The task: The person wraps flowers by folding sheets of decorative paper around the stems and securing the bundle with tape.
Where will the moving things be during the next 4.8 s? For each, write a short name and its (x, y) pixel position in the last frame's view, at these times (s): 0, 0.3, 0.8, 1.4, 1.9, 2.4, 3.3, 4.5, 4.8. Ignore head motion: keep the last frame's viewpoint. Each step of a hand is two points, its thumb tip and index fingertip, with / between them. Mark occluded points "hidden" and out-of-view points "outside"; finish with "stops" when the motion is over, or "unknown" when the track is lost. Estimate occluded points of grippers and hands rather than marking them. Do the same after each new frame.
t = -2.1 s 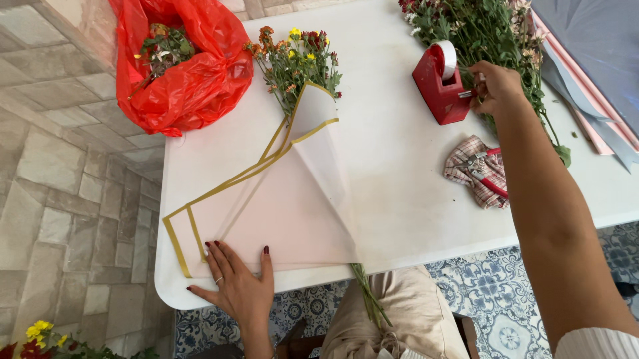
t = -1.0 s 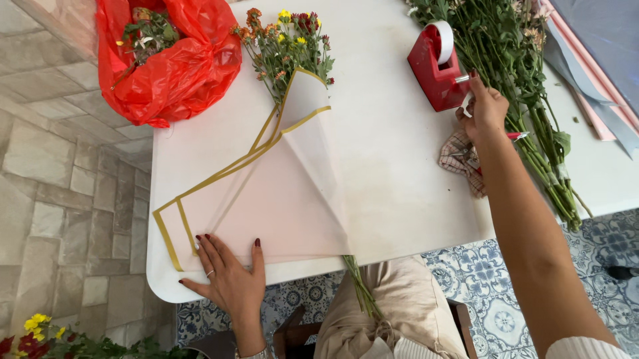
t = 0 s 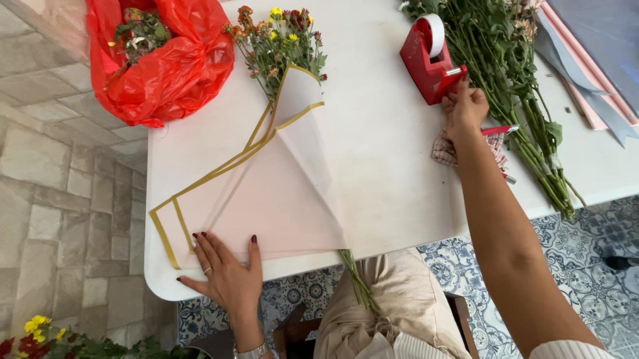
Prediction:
piece of clear tape: hidden (427, 109) (225, 243) (224, 250) (224, 251) (217, 255) (215, 261) hidden hidden
left hand: (252, 240)/(204, 232) (229, 251)/(207, 232) (208, 270)/(210, 245) (206, 259)/(213, 254) (207, 259)/(211, 264) (206, 261)/(208, 268) (211, 261)/(208, 268) (205, 281)/(209, 254) (215, 277)/(207, 255)
right hand: (467, 80)/(465, 94) (430, 94)/(434, 109) (215, 245)/(227, 239) (218, 252)/(223, 246) (222, 254)/(227, 246) (227, 248)/(228, 237) (234, 252)/(235, 237) (243, 258)/(220, 255) (240, 278)/(223, 254)

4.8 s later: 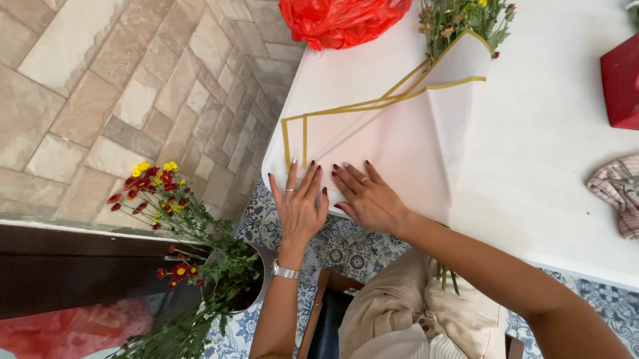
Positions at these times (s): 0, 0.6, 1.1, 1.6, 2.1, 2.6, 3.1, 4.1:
pink wrapping paper with gold trim: (399, 140) (393, 138) (392, 142) (392, 144) (389, 141) (408, 121) (507, 121) (495, 143)
left hand: (323, 190)/(323, 169) (319, 186)/(319, 167) (323, 208)/(288, 198) (325, 220)/(309, 206) (356, 218)/(334, 192) (401, 209)/(384, 184) (436, 203)/(425, 178) (434, 204)/(446, 218)
right hand: (337, 203)/(332, 176) (333, 198)/(334, 165) (324, 209)/(329, 176) (322, 205)/(328, 175) (328, 172)/(323, 154) (376, 144)/(373, 115) (545, 171)/(533, 156) (563, 183)/(608, 182)

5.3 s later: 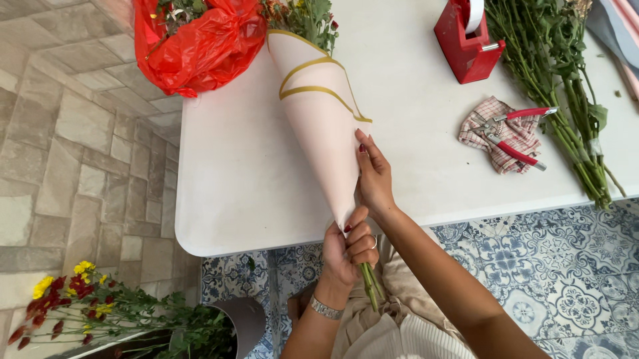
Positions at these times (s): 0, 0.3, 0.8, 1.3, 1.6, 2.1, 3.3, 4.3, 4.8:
pink wrapping paper with gold trim: (324, 125) (325, 125) (345, 127) (350, 136) (361, 130) (350, 144) (397, 135) (394, 140) (390, 140)
bunch of mixed flowers: (302, 18) (310, 17) (338, 6) (320, 25) (330, 27) (331, 28) (372, 23) (360, 22) (362, 23)
left hand: (348, 214)/(345, 228) (352, 221)/(351, 238) (374, 229)/(374, 253) (385, 223)/(393, 245) (378, 220)/(405, 232) (349, 132)/(335, 132) (406, 164)/(406, 128) (381, 144)/(371, 119) (347, 142)/(339, 127)
right hand: (364, 150)/(362, 134) (360, 155)/(357, 136) (359, 151)/(336, 149) (379, 131)/(333, 138) (380, 134)/(345, 136) (356, 130)/(347, 142) (418, 141)/(444, 116) (386, 171)/(410, 135) (387, 192)/(434, 144)

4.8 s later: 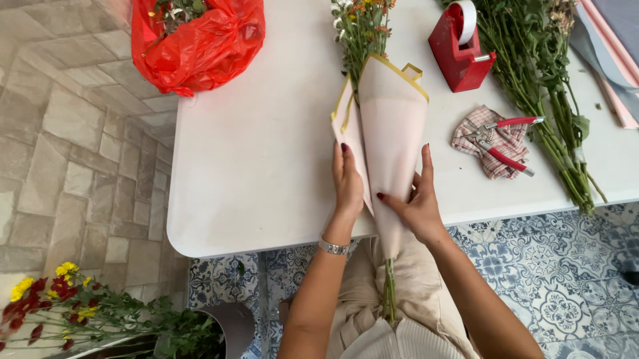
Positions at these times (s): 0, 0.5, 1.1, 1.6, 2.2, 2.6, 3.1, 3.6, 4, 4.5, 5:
pink wrapping paper with gold trim: (387, 145) (385, 139) (381, 134) (362, 136) (361, 137) (357, 146) (344, 146) (348, 156) (350, 152) (358, 151) (349, 144)
bunch of mixed flowers: (362, 30) (368, 30) (359, 30) (338, 36) (333, 41) (332, 43) (331, 45) (329, 43) (330, 40) (335, 37) (331, 29)
left hand: (345, 145)/(337, 131) (332, 146)/(325, 137) (338, 137)/(333, 125) (342, 139)/(336, 124) (378, 143)/(335, 114) (343, 150)/(323, 132) (362, 170)/(324, 147) (336, 171)/(330, 159) (355, 157)/(342, 155) (338, 152)/(348, 154) (327, 135)/(329, 138)
right hand: (384, 196)/(429, 150) (375, 224)/(392, 164) (386, 228)/(392, 168) (383, 234)/(369, 183) (356, 236)/(369, 183) (363, 213)/(384, 172) (348, 214)/(358, 171) (379, 196)/(384, 171) (355, 202)/(370, 175) (368, 192)/(383, 170) (361, 199)/(380, 161)

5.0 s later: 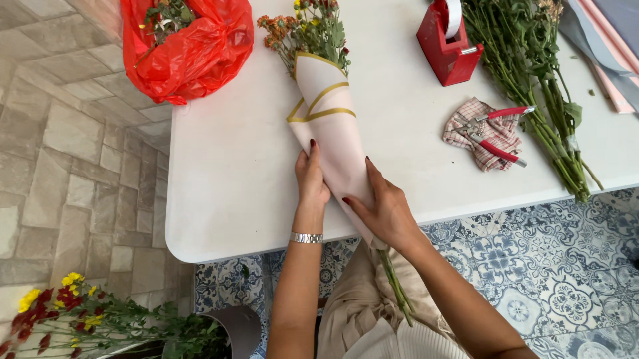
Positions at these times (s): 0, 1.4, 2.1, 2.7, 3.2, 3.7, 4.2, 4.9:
pink wrapping paper with gold trim: (337, 145) (340, 136) (337, 141) (321, 146) (317, 147) (331, 130) (332, 141) (320, 144)
bunch of mixed flowers: (312, 32) (285, 46) (275, 58) (273, 56) (274, 59) (271, 58) (271, 56) (271, 49)
left hand: (316, 137)/(319, 140) (314, 127)/(323, 126) (357, 157)/(329, 131) (347, 178)/(310, 163) (313, 184)/(313, 173) (351, 162)/(330, 137) (347, 164)/(302, 143) (349, 158)/(304, 140)
right hand: (349, 199)/(368, 160) (380, 219)/(374, 170) (360, 170)/(362, 172) (351, 187)/(326, 171) (336, 186)/(316, 168) (381, 148)/(369, 131) (365, 148)/(387, 126) (345, 146)/(339, 126)

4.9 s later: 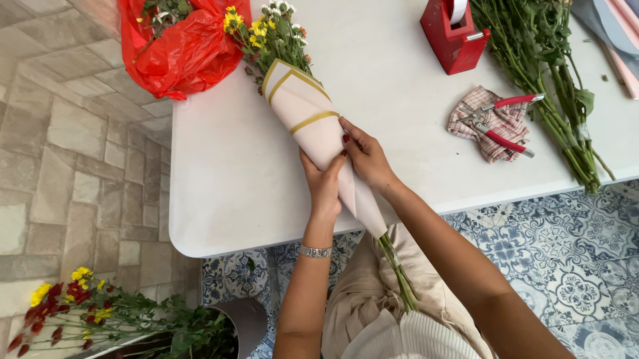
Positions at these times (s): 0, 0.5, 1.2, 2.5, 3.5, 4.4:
pink wrapping paper with gold trim: (321, 137) (339, 130) (350, 125) (414, 108) (407, 100) (376, 122)
bunch of mixed flowers: (270, 40) (272, 40) (273, 53) (334, 33) stops
left hand: (351, 150)/(306, 133) (367, 137)/(339, 125) (358, 171)/(386, 171) (398, 187)/(406, 189) (384, 179)/(403, 192) (387, 197)/(382, 210)
right hand: (347, 138)/(341, 117) (358, 122)/(354, 105) (376, 112)/(380, 118) (436, 156)/(439, 158) (441, 142)/(438, 140) (403, 159)/(410, 146)

